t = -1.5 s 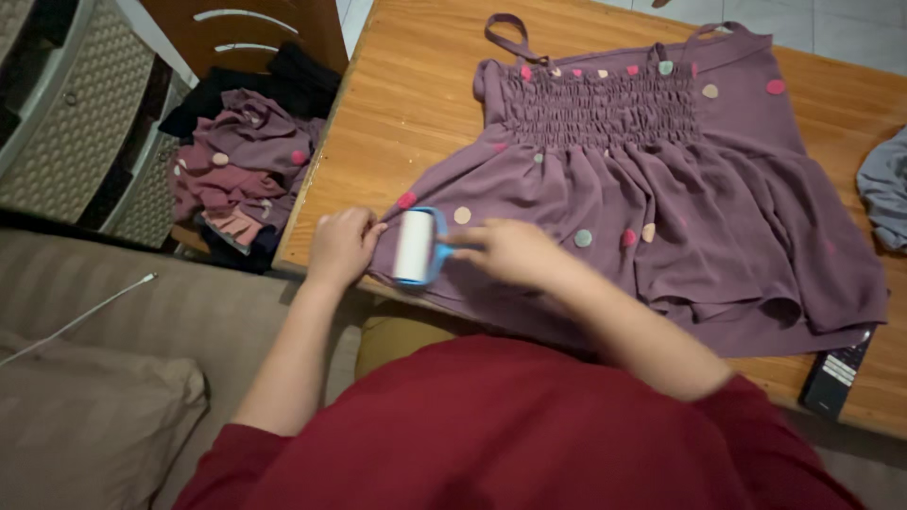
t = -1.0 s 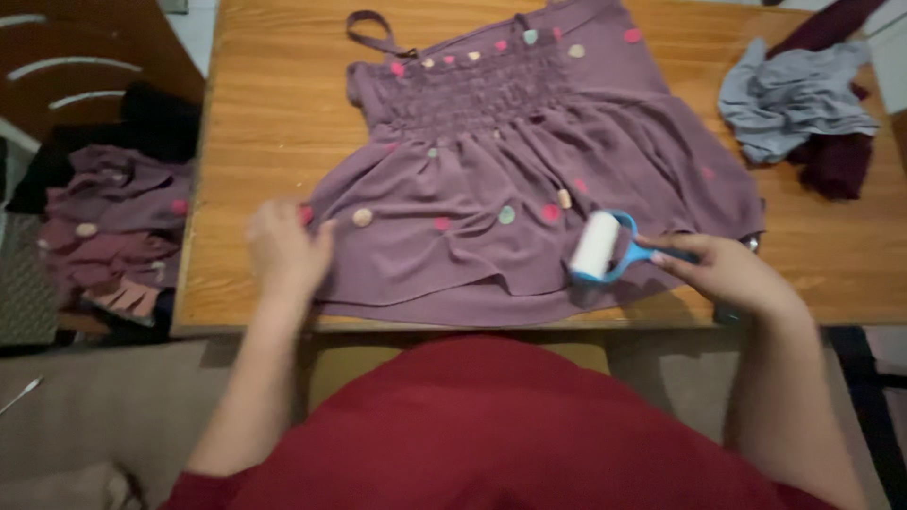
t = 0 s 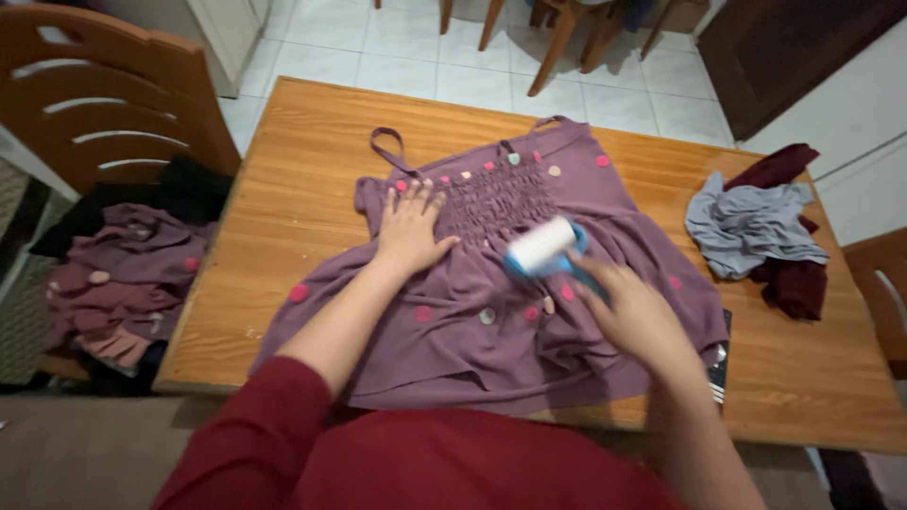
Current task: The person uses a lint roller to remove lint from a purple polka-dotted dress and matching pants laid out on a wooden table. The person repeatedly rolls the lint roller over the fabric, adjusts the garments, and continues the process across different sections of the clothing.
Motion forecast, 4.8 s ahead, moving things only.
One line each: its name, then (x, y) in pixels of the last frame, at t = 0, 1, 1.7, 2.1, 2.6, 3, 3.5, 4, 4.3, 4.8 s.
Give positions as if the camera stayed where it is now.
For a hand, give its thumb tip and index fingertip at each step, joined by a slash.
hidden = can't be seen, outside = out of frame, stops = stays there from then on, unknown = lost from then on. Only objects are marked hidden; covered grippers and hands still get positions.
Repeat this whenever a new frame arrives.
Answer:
blue and white lint roller: (550, 252) (494, 209) (599, 332) (497, 310) (585, 330) (444, 324) (635, 334) (401, 231) (445, 260) (383, 198)
purple polka-dot dress with straps: (489, 276) (489, 276) (489, 276) (489, 276) (489, 276) (489, 276) (489, 276) (489, 276) (461, 259) (465, 255)
left hand: (460, 243)/(433, 192) (441, 239)/(405, 179) (445, 252)/(408, 194) (450, 350)/(443, 286) (441, 357)/(438, 289) (415, 310)/(430, 290) (425, 343)/(424, 295) (379, 278)/(361, 236) (379, 280)/(364, 250) (381, 282)/(370, 271)
right hand: (574, 290)/(573, 258) (509, 230)/(507, 215) (627, 369)/(619, 341) (530, 331)/(519, 303) (619, 337)/(605, 319) (480, 335)/(470, 315) (673, 344)/(656, 325) (430, 246)/(423, 226) (476, 286)/(468, 263) (399, 216)/(401, 200)

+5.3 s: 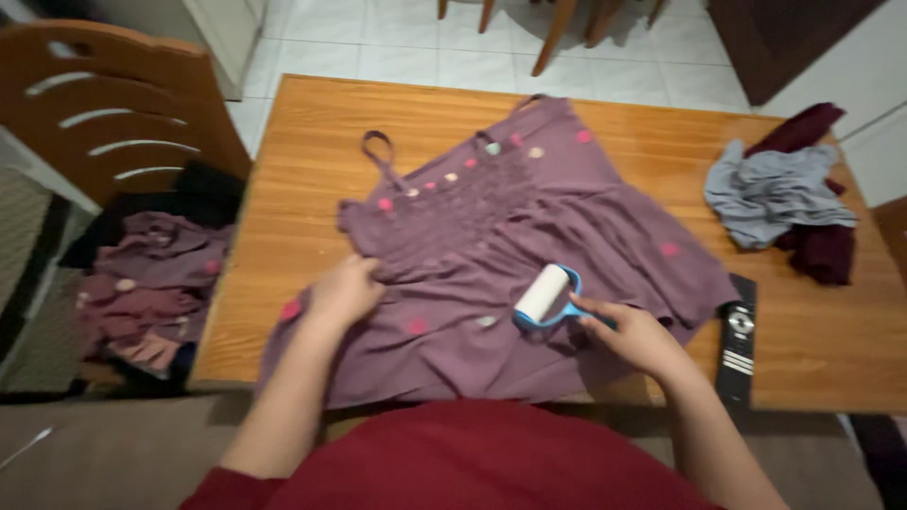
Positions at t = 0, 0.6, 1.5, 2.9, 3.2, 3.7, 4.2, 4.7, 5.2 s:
blue and white lint roller: (551, 300) (539, 202) (548, 231) (449, 271) (587, 327) (481, 253) (641, 310) (630, 260) (541, 232)
purple polka-dot dress with straps: (489, 266) (489, 274) (489, 274) (489, 274) (489, 274) (463, 256) (437, 246) (456, 255) (454, 265)
left hand: (377, 286)/(376, 265) (495, 265)/(477, 218) (488, 269)/(471, 222) (398, 285)/(401, 256) (387, 299)/(386, 267) (400, 271)/(398, 237) (432, 268)/(438, 236) (451, 384)/(461, 342) (485, 240)/(488, 209)
right hand: (582, 324)/(573, 300) (568, 234)/(562, 207) (567, 255)/(561, 231) (479, 295)/(467, 270) (629, 349)/(613, 323) (513, 278)/(505, 252) (682, 333)/(667, 304) (638, 295)/(668, 275) (574, 259)/(577, 227)

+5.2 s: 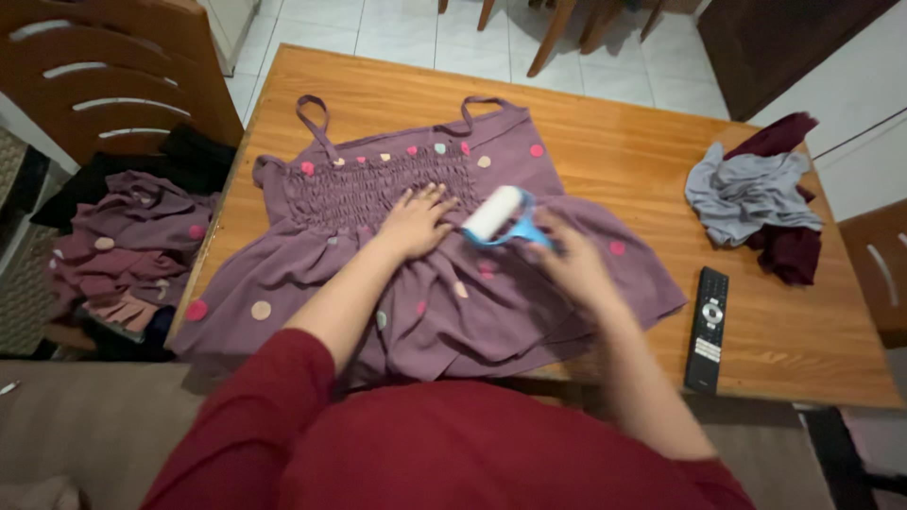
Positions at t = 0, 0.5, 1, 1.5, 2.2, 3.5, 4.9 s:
blue and white lint roller: (505, 221) (577, 319) (491, 203) (528, 247) (631, 311) (548, 194) (526, 314)
left hand: (453, 226)/(457, 197) (445, 237)/(458, 211) (436, 229)/(443, 202) (437, 235)/(445, 211) (500, 212)/(488, 175) (514, 224)/(505, 180) (395, 295)/(401, 268)
right hand: (535, 250)/(540, 219) (609, 336)/(602, 316) (510, 228)/(508, 207) (550, 265)/(549, 246) (662, 327)/(653, 304) (568, 220)/(569, 200) (562, 331)/(550, 312)

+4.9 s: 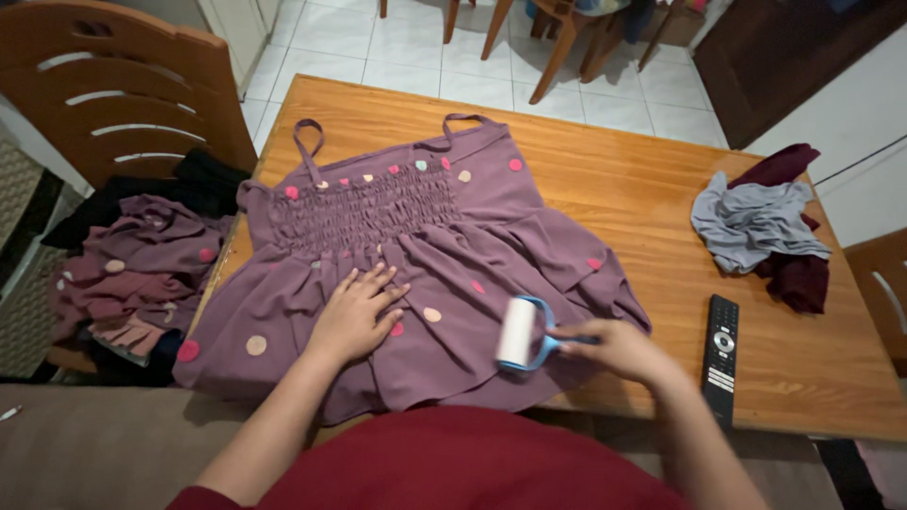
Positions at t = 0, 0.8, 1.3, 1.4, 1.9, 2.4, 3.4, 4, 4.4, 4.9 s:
blue and white lint roller: (529, 336) (601, 328) (519, 238) (548, 237) (581, 253) (440, 333) (419, 305) (496, 253) (492, 252) (525, 313)
purple polka-dot dress with straps: (404, 269) (404, 269) (409, 262) (424, 264) (464, 262) (429, 266) stops
left hand: (400, 314)/(406, 287) (398, 311)/(403, 285) (397, 318)/(380, 270) (410, 308)/(400, 257) (391, 356)/(392, 310) (340, 324)/(322, 277) (334, 310)/(304, 268) (468, 341)/(427, 268) (462, 356)/(428, 283) (451, 354)/(414, 275)
right hand: (565, 353)/(553, 334) (631, 342)/(624, 320) (532, 281)/(545, 233) (553, 281)/(574, 236) (593, 298)/(601, 264) (484, 360)/(465, 329) (458, 333)/(439, 303) (510, 283)/(511, 256) (507, 282)/(509, 260) (547, 349)/(547, 321)

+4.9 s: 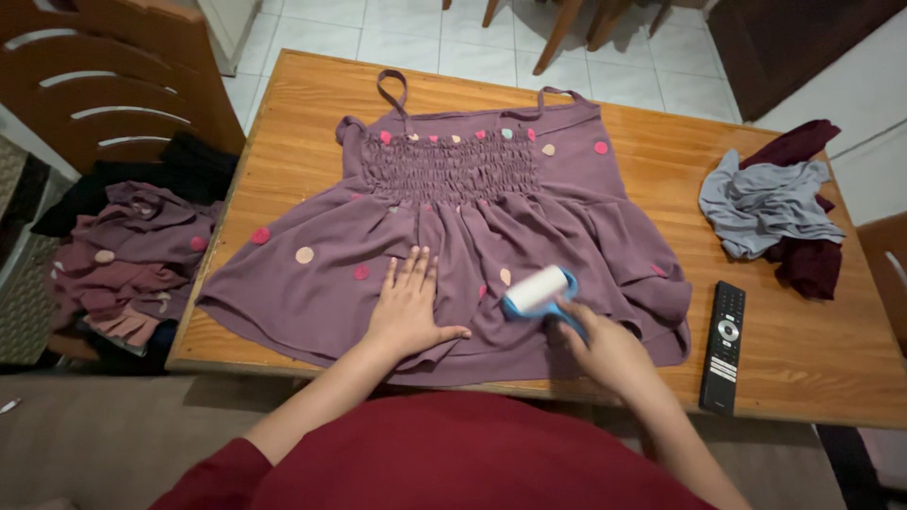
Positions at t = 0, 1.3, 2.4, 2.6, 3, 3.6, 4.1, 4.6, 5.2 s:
blue and white lint roller: (541, 296) (467, 250) (423, 214) (537, 187) (502, 207) (578, 223) (708, 249) (718, 249) (718, 249)
purple polka-dot dress with straps: (461, 238) (461, 238) (461, 238) (461, 238) (461, 238) (461, 238) (571, 322) (563, 352) (631, 318)
left hand: (467, 337)/(428, 258) (417, 273)/(405, 218) (409, 265)/(383, 211) (407, 264)/(385, 212) (412, 263)/(381, 205) (414, 276)/(387, 216) (506, 317)/(500, 273) (482, 267)/(506, 233) (532, 321)/(530, 266)
right hand: (564, 332)/(563, 303) (492, 274)/(490, 248) (450, 208)/(440, 197) (564, 184)/(550, 172) (532, 205)/(523, 197) (606, 228)/(600, 220) (701, 262)/(714, 245) (517, 336)/(531, 245) (610, 274)/(608, 246)

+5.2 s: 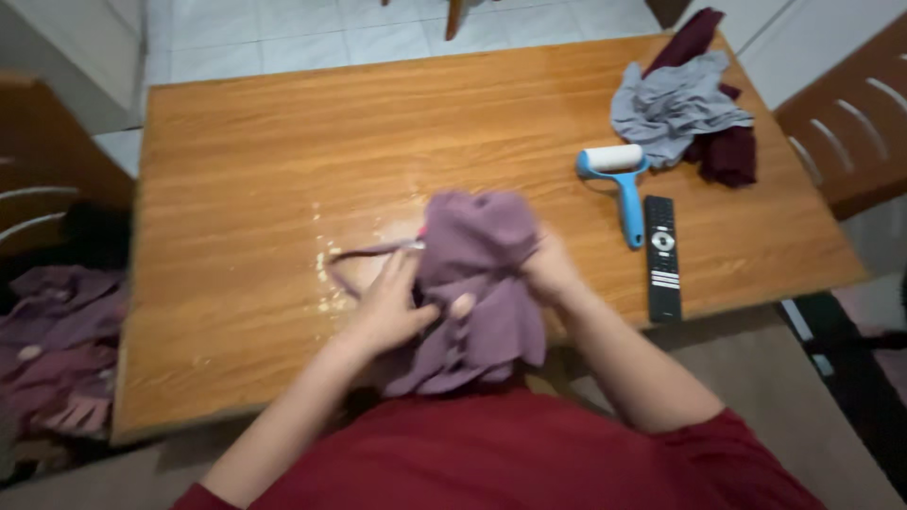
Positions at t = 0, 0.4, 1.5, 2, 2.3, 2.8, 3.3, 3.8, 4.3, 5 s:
purple polka-dot dress with straps: (471, 290) (758, 52) (655, 144) stops
purple polka-dot pants: (68, 315) (68, 315) (68, 315) (68, 315) (42, 289) outside (154, 205) (317, 243) (303, 98) (347, 189)
left hand: (440, 304)/(426, 250) (509, 239)/(503, 205) (375, 265)/(375, 250) (81, 308)/(43, 293) (36, 292)/(20, 284) outside (140, 365)/(27, 342) (227, 249)/(231, 224) outside (253, 299)/(222, 257)
right hand: (502, 237)/(497, 209) outside (468, 251)/(470, 219) (308, 297)/(298, 277) (288, 300)/(277, 284) (206, 294)/(192, 241) (246, 152)/(200, 129) (463, 131)/(445, 130) (613, 70)/(589, 63) (458, 249)/(458, 189)

